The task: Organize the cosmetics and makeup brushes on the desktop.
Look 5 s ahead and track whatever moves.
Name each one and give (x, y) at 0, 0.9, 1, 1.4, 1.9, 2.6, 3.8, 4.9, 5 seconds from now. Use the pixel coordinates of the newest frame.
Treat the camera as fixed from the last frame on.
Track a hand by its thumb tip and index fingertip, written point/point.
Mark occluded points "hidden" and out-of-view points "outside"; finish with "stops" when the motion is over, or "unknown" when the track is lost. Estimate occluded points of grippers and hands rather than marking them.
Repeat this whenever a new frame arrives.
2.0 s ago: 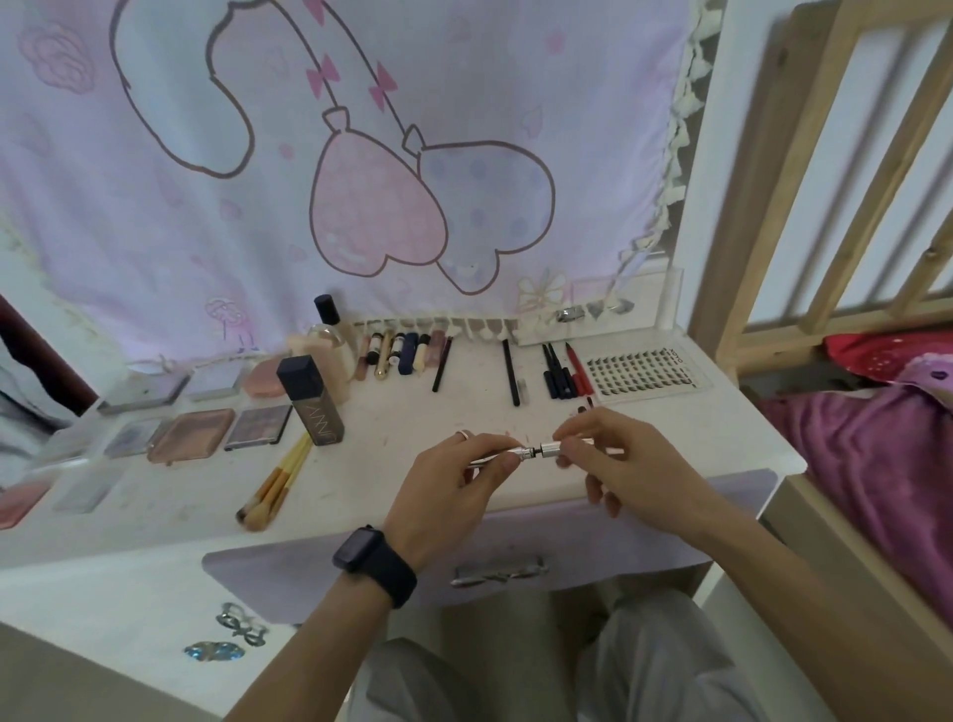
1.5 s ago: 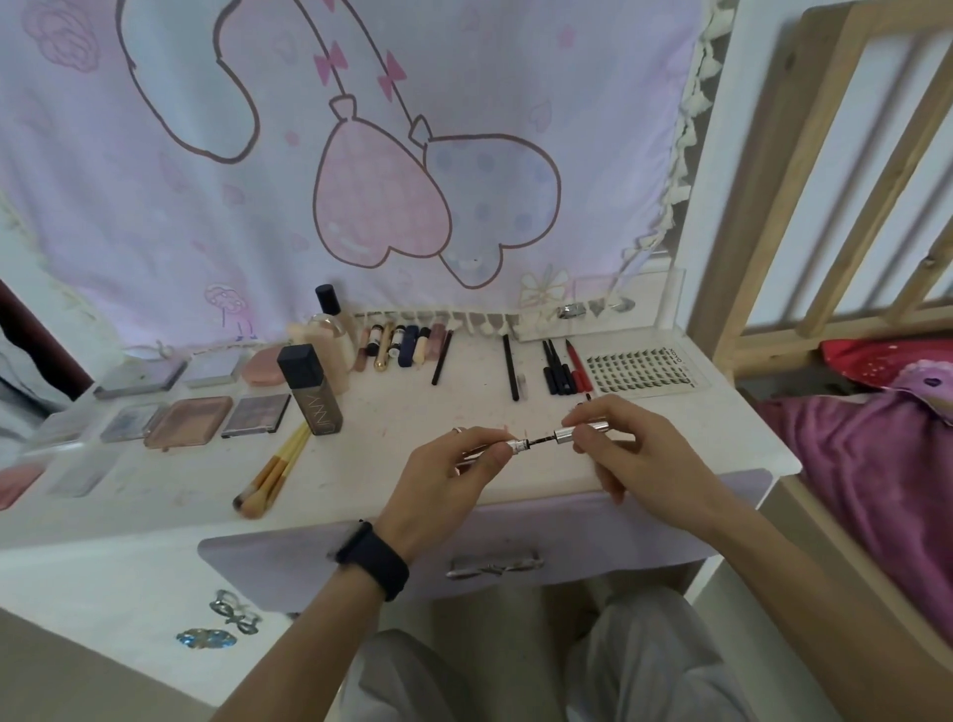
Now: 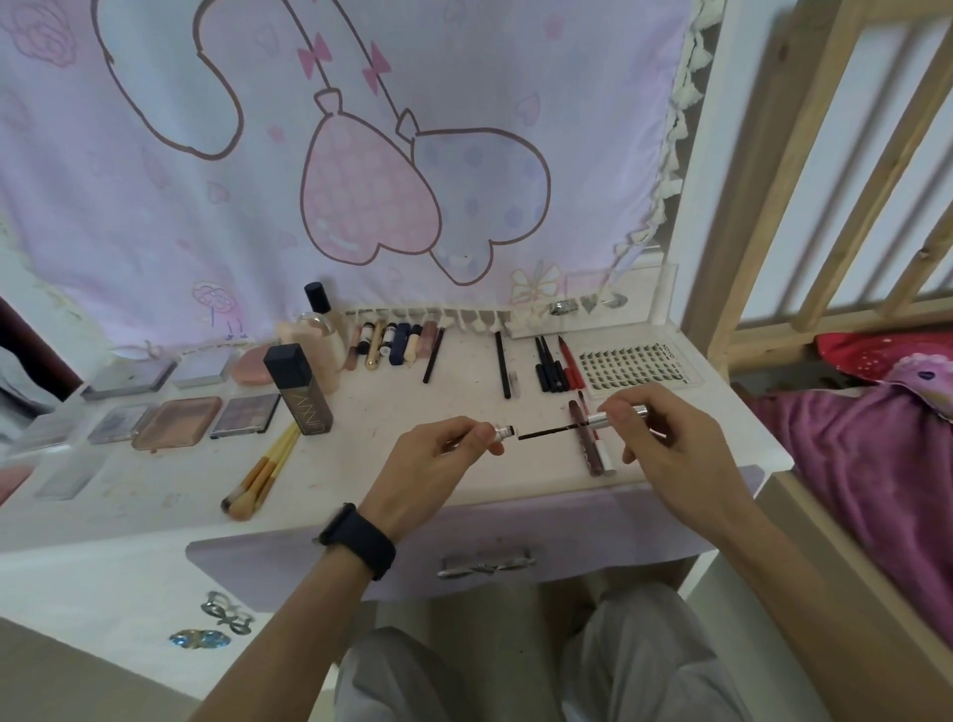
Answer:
silver mascara tube: (487, 436) (515, 375) (523, 372) (534, 373) stops
mascara wand with silver handle: (587, 424) (648, 374) (652, 376) (648, 381) (644, 383) (548, 363) (516, 374) stops
left hand: (486, 421)/(501, 450) (518, 340)/(513, 347) (525, 341)/(518, 353) (539, 353)/(517, 366) (539, 352)/(517, 365) (514, 374)/(516, 361) (523, 390)/(519, 364) (532, 383)/(521, 364) (532, 383)/(523, 366)
right hand: (612, 403)/(602, 410) (659, 398)/(650, 380) (663, 399)/(655, 383) (662, 403)/(658, 385) (660, 409)/(655, 390) (552, 369)/(551, 365) (643, 430)/(647, 415) (642, 428)/(640, 424) (642, 428)/(638, 425)

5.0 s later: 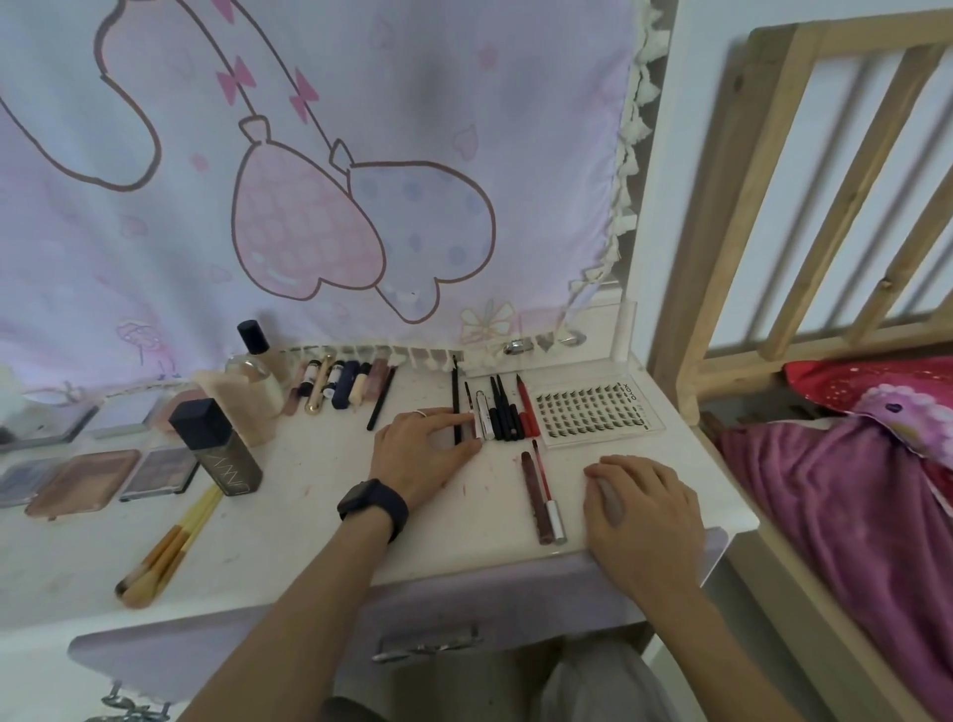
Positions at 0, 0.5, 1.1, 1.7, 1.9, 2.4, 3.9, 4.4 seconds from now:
dark eyeliner pencil: (381, 397) (381, 397) (381, 397) (390, 408) (393, 433) (451, 480) (534, 451) (590, 402)
small black pencil cap: hidden hidden hidden hidden hidden (393, 503) (401, 480) (424, 429)
left hand: (481, 433)/(473, 412) (476, 436)/(470, 413) (356, 419)/(357, 439) (377, 428)/(370, 441) (356, 446)/(351, 437) (384, 510)/(396, 490) (397, 489)/(404, 485) (430, 421)/(422, 423)
right hand: (597, 486)/(595, 479) (593, 488)/(591, 472) (595, 487)/(591, 473) (595, 488)/(594, 473) (598, 488)/(596, 471) (526, 474)/(530, 509) (568, 488)/(546, 492) (586, 450)/(584, 449)

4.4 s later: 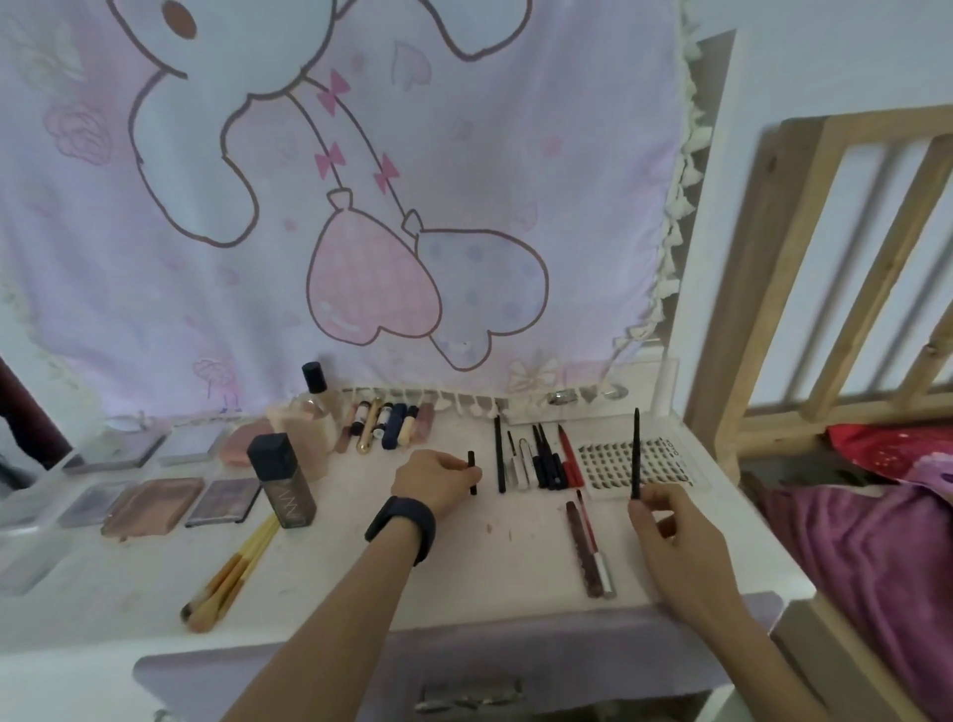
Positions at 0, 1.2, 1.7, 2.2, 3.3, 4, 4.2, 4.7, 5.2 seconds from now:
dark eyeliner pencil: (636, 454) (616, 465) (564, 449) (468, 459) (491, 458) stops
small black pencil cap: (472, 472) (497, 471) stops
pink lip gloss tube: (421, 427) (421, 427) (421, 427) (421, 427) (421, 427) (432, 440) (430, 462) (465, 503) (523, 538)
pink lip gloss applicator cap: (426, 409) (426, 409) (426, 409) (426, 409) (426, 409) (435, 427) (441, 450) (485, 491) (565, 533)
left hand: (479, 465)/(470, 466) (494, 469)/(491, 466) (583, 479)/(581, 476) (481, 465)/(441, 412) (492, 457)/(485, 442) (438, 444)/(427, 436) (446, 444)/(425, 450) (458, 515)/(460, 487) (528, 545)/(528, 523)
right hand: (634, 501)/(634, 501) (619, 515)/(623, 511) (587, 509)/(584, 493) (634, 534)/(641, 526) (635, 545)/(636, 528) (636, 543)/(634, 527) (634, 543)/(634, 527) (624, 531)/(627, 514) (571, 518)/(583, 577)

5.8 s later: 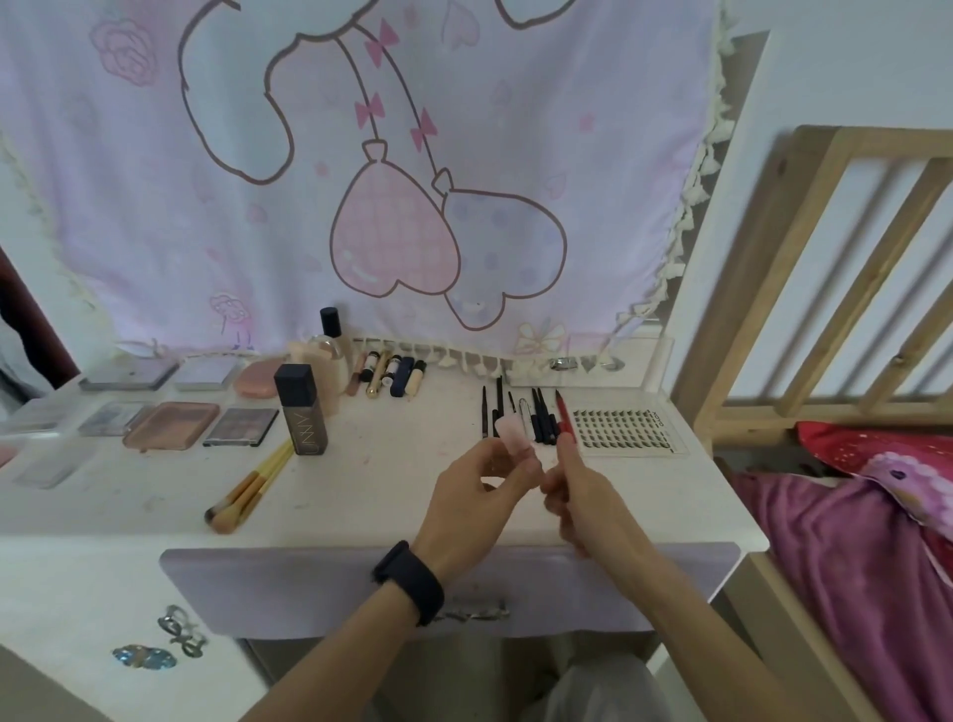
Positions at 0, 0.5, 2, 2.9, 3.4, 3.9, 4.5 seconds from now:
pink lip gloss tube: (523, 453) (517, 459) (532, 464) (539, 467) (539, 466) (522, 460) (505, 455)
pink lip gloss applicator cap: (509, 427) (534, 458) (567, 455) (584, 455) (579, 456) (567, 445) (580, 424)
left hand: (536, 460)/(535, 456) (516, 440)/(528, 464) (523, 436)/(550, 465) (531, 428)/(551, 486) (527, 430)/(553, 473) (514, 427)/(537, 477) (491, 423)/(523, 457)
right hand: (557, 430)/(539, 495) (539, 430)/(518, 493) (558, 461)/(552, 442) (578, 446)/(572, 445) (576, 425)/(575, 459) (566, 439)/(556, 430) (587, 404)/(575, 421)

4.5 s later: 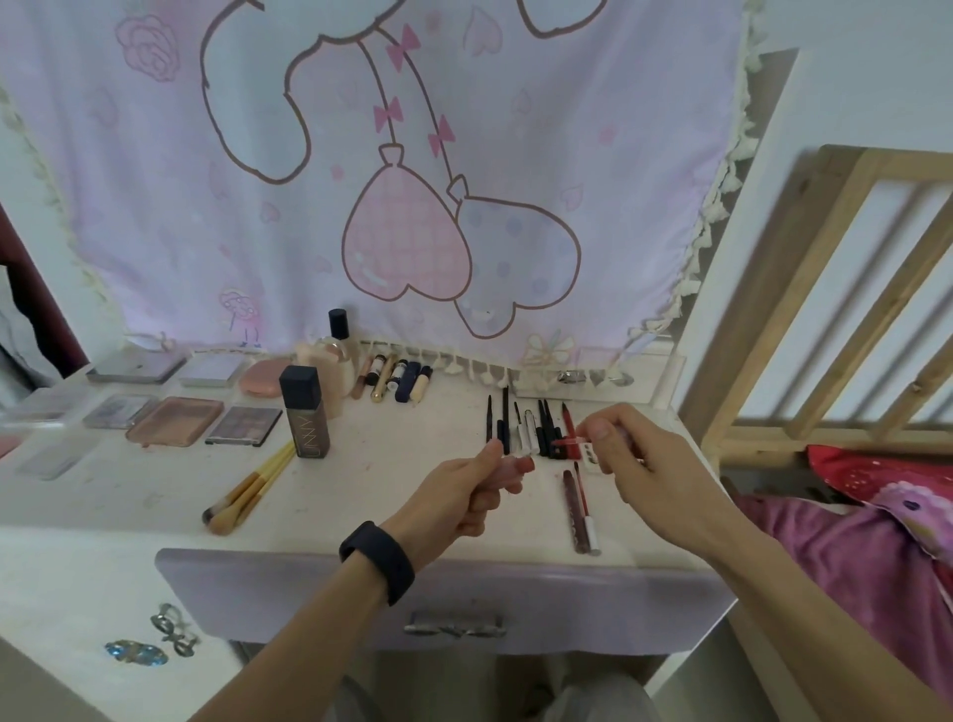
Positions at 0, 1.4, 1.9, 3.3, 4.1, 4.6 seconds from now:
pink lip gloss tube: (509, 470) (598, 467) stops
pink lip gloss applicator cap: (588, 444) (630, 476) (619, 471) stops
cream lip tint tube: (420, 389) (420, 389) (420, 389) (422, 423) (531, 517) (509, 529)
black lip tint applicator cap: (426, 371) (426, 371) (426, 371) (430, 412) (567, 516) (536, 526)
left hand: (496, 437)/(528, 472) (612, 472)/(589, 452) (620, 473)/(589, 457) (424, 417)/(413, 417) (541, 519)/(545, 500) (508, 496)/(513, 553)
right hand: (596, 423)/(582, 440) (623, 471)/(621, 464) (613, 470)/(614, 467) (638, 519)/(642, 499) (567, 485)/(563, 550) (534, 486)/(536, 560)

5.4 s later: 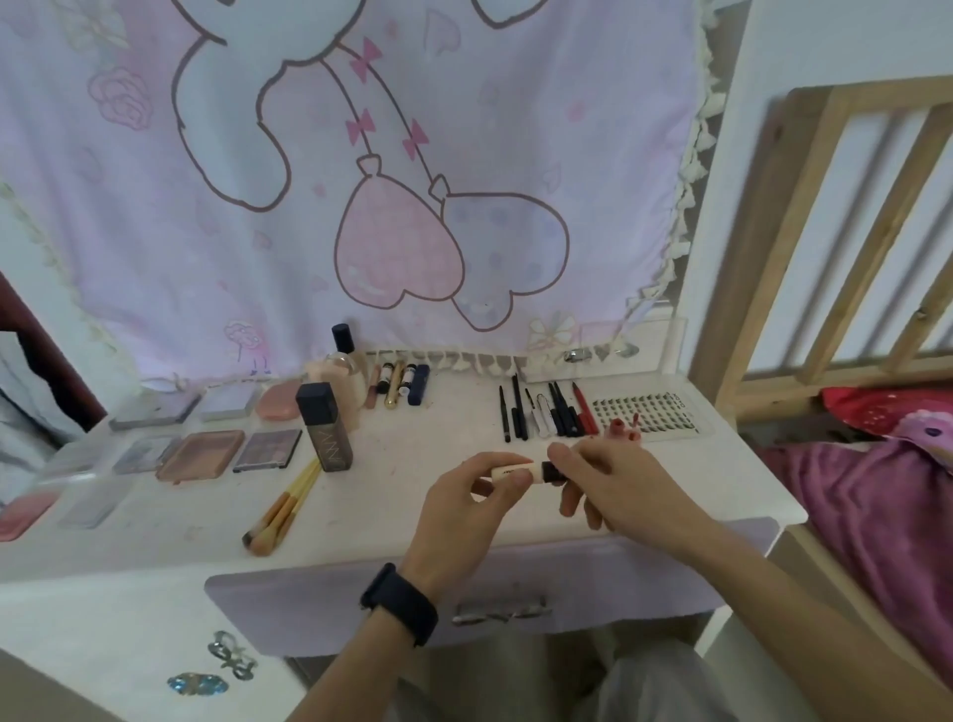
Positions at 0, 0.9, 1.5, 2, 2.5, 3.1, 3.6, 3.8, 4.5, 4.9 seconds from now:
cream lip tint tube: (515, 473) (508, 470) (512, 471) (502, 470) (531, 453) (627, 449) (621, 455) stops
black lip tint applicator cap: (552, 472) (558, 456) (573, 447) (598, 449) (668, 485) (690, 451) (645, 461) stops
left hand: (523, 467)/(529, 461) (502, 461)/(515, 464) (503, 460)/(523, 483) (490, 462)/(508, 472) (525, 449)/(542, 448) (644, 450)/(629, 447) (638, 452)/(613, 449) (639, 452)/(614, 454) (511, 419)/(507, 407) (437, 401)/(423, 380)
right hand: (547, 446)/(547, 476) (550, 459)/(541, 436) (566, 453)/(553, 439) (595, 458)/(583, 438) (678, 480)/(657, 477) (688, 454)/(688, 440) (645, 458)/(649, 453) (642, 457)/(647, 455) (674, 488)/(672, 477) (666, 493)/(667, 466)

